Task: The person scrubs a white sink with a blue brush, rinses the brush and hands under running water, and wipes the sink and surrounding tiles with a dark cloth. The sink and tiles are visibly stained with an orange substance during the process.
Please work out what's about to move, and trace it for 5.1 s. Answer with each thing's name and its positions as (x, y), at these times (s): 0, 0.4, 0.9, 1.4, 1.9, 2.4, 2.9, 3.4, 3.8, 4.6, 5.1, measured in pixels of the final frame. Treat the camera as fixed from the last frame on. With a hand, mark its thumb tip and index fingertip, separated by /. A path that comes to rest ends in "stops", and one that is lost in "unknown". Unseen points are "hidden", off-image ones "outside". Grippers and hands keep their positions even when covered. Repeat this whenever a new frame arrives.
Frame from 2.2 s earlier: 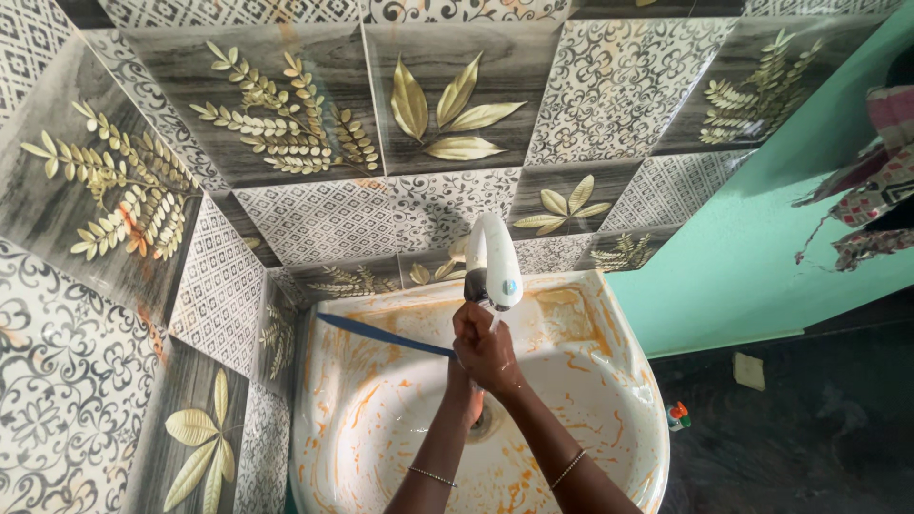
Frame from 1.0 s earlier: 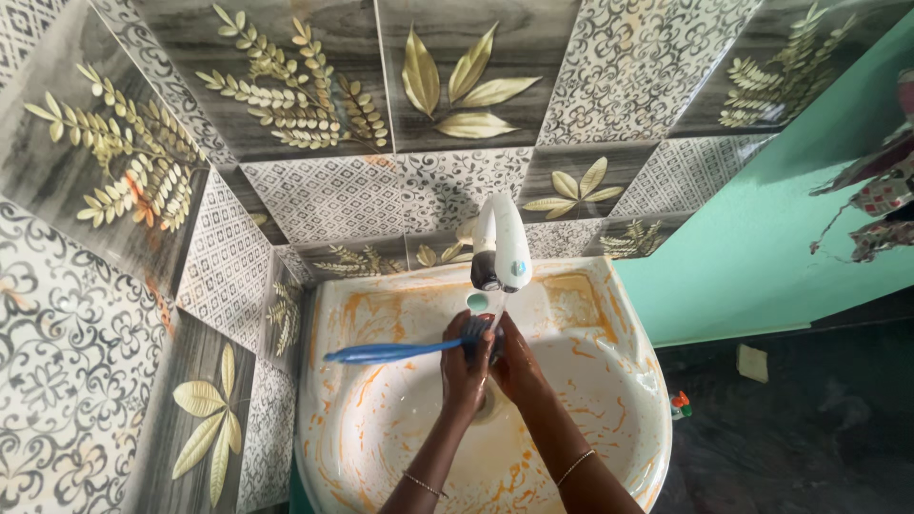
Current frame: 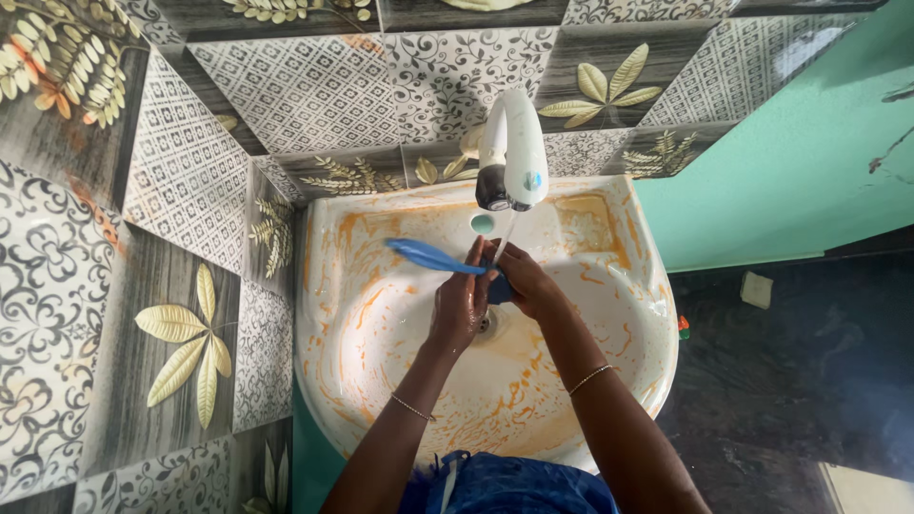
blue long-handled scrub brush: (460, 267) (458, 289) (579, 244) (531, 218) (480, 202) stops
left hand: (494, 271)/(483, 238) (482, 272)/(485, 248) (466, 259)/(465, 223) (476, 274)/(463, 224) (465, 254)/(457, 210) (474, 250)/(476, 200) (432, 240)/(397, 200) (438, 240)/(410, 197) (456, 274)/(430, 237) (366, 229)/(333, 200) (364, 243)/(349, 210)
right hand: (492, 247)/(481, 249) (503, 254)/(486, 243) (629, 221)/(661, 201) (534, 215)/(541, 202) (503, 224)/(495, 223) (508, 204)/(490, 200) (498, 215)/(490, 213) (495, 221)/(492, 221) (466, 219)/(448, 211) (413, 199)/(398, 192) (397, 243)/(379, 222)

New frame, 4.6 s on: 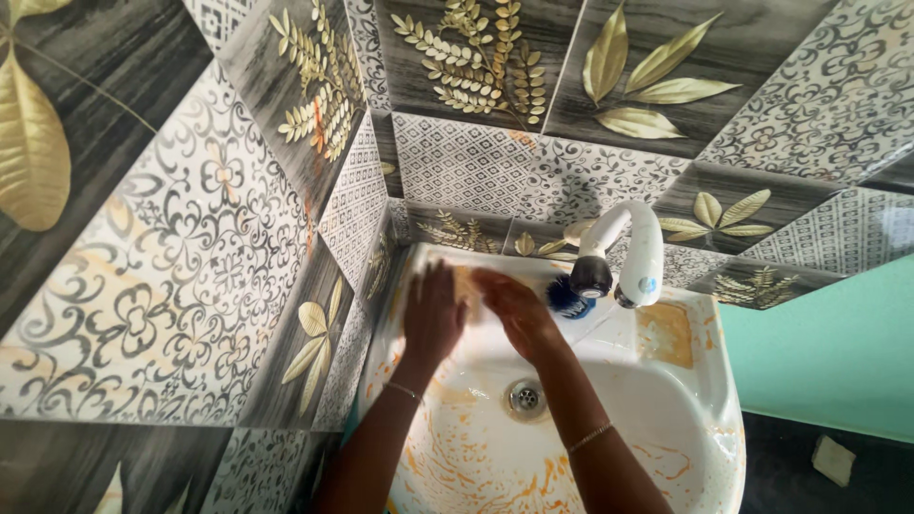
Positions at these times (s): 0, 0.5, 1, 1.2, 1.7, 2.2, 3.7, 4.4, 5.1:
left hand: (464, 301)/(446, 267) (460, 312)/(458, 281) (461, 289)/(449, 264) (477, 319)/(474, 287) (446, 303)/(435, 277) (474, 335)/(468, 307) (552, 335)/(553, 336) (528, 343)/(541, 352) (528, 308)/(542, 310)
right hand: (512, 286)/(500, 277) (486, 321)/(476, 297) (478, 336)/(465, 319) (500, 307)/(493, 288) (470, 324)/(456, 304) (466, 359)/(458, 345) (584, 346)/(620, 325) (584, 363)/(573, 359) (620, 328)/(622, 335)

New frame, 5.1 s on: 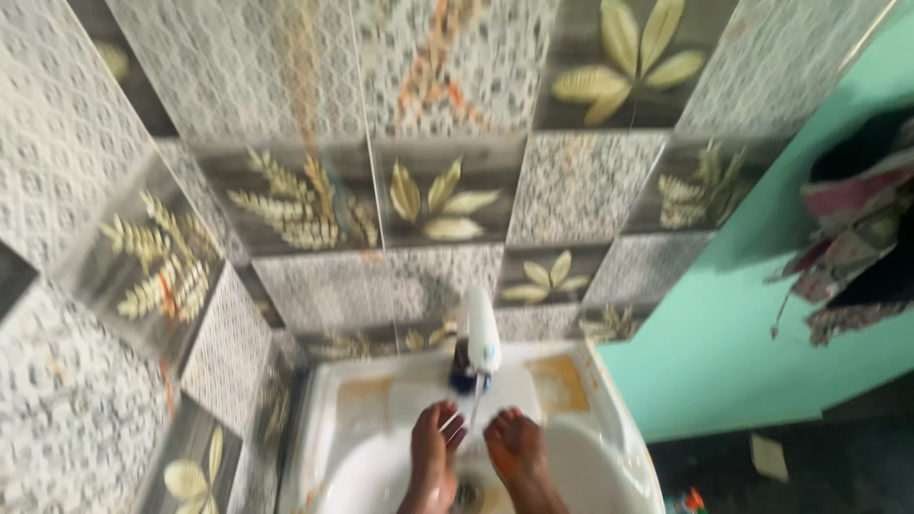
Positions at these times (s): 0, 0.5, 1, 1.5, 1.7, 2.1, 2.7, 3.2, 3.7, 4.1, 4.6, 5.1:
left hand: (432, 408)/(446, 406) (488, 161)/(457, 91) (533, 243)/(557, 196) (536, 19)/outside (423, 14)/outside (482, 262)/(497, 223) (475, 162)/(465, 97) (493, 70)/outside (472, 17)/outside (386, 212)/(320, 176) (378, 222)/(343, 179) (442, 383)/(462, 373)
right hand: (516, 398)/(519, 405) (425, 121)/(414, 48) outside outside outside outside (673, 125)/(743, 81) (739, 24)/outside unknown

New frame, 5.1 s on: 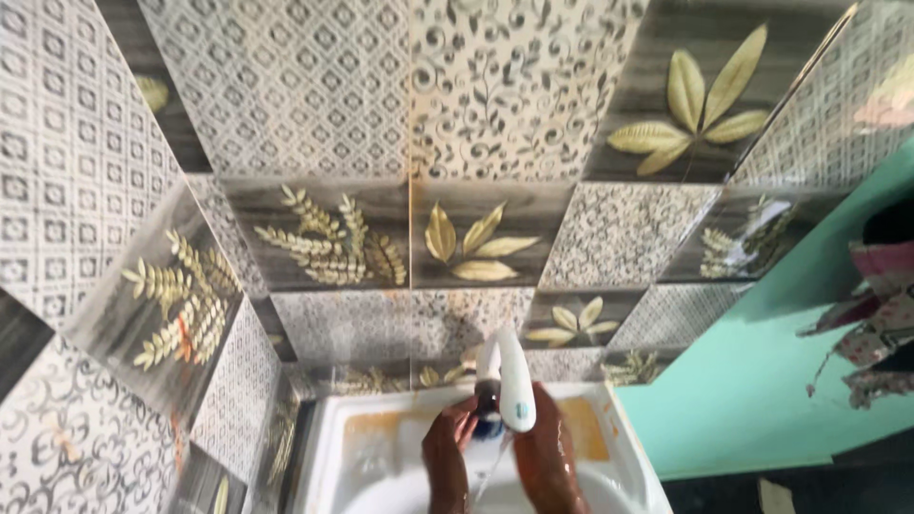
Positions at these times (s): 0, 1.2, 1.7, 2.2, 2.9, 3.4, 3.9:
left hand: (447, 410)/(468, 398) (445, 298)/(451, 304) (468, 195)/(433, 122) (515, 305)/(519, 258) (556, 85)/outside unknown
right hand: (524, 381)/(511, 381) (674, 139)/(668, 129) (454, 160)/(433, 60) outside (768, 61)/outside outside (656, 247)/(716, 224)

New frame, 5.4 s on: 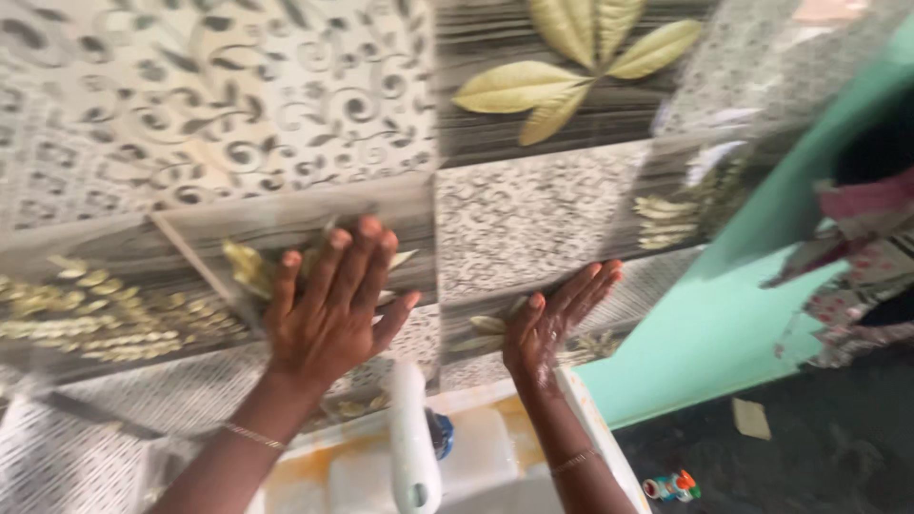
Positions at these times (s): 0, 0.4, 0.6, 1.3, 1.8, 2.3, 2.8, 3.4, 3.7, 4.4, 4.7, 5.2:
left hand: (413, 298)/(388, 239) (221, 347)/(93, 344) (252, 393)/(170, 397) (404, 484)/(367, 442) (345, 465)/(327, 447) outside/(316, 478) outside/(380, 488) (368, 509)/(331, 470) (343, 427)/(315, 382) (387, 433)/(385, 395) (407, 495)/(382, 438) outside/(429, 505)
right hand: (526, 304)/(578, 276) (486, 430)/(467, 430) (471, 451)/(459, 448) (469, 456)/(461, 456) (130, 229)/(139, 221) (382, 380)/(366, 376) (439, 460)/(435, 461) (447, 493)/(449, 497) (433, 258)/(404, 280) (478, 439)/(458, 402) (456, 472)/(478, 424) (479, 439)/(517, 413)

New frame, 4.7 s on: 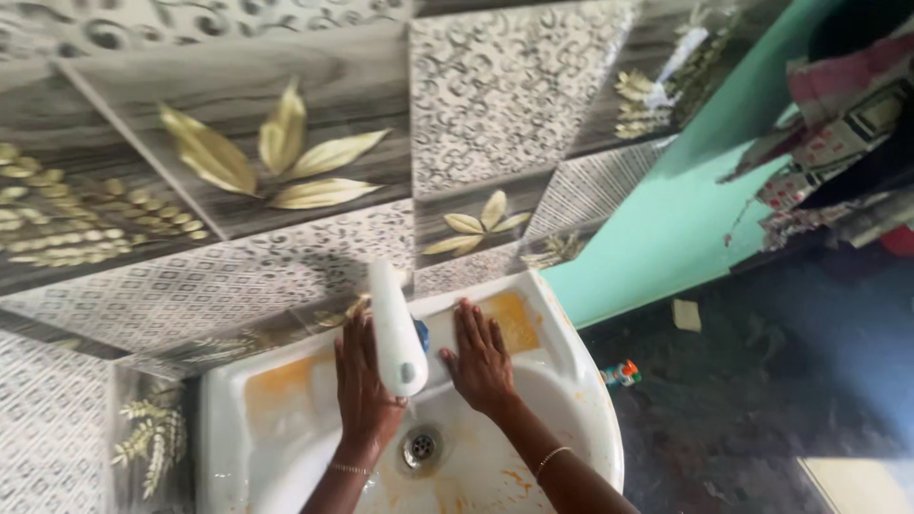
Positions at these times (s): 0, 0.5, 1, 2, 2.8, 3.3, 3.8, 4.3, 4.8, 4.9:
left hand: (401, 370)/(372, 319) (426, 409)/(423, 377) (460, 390)/(465, 362) (380, 410)/(354, 369) outside outside outside outside outside outside
right hand: (444, 352)/(462, 309) (463, 323)/(497, 299) (481, 322)/(515, 294) (426, 378)/(420, 384) (288, 512)/outside (401, 358)/(391, 371) outside outside outside outside

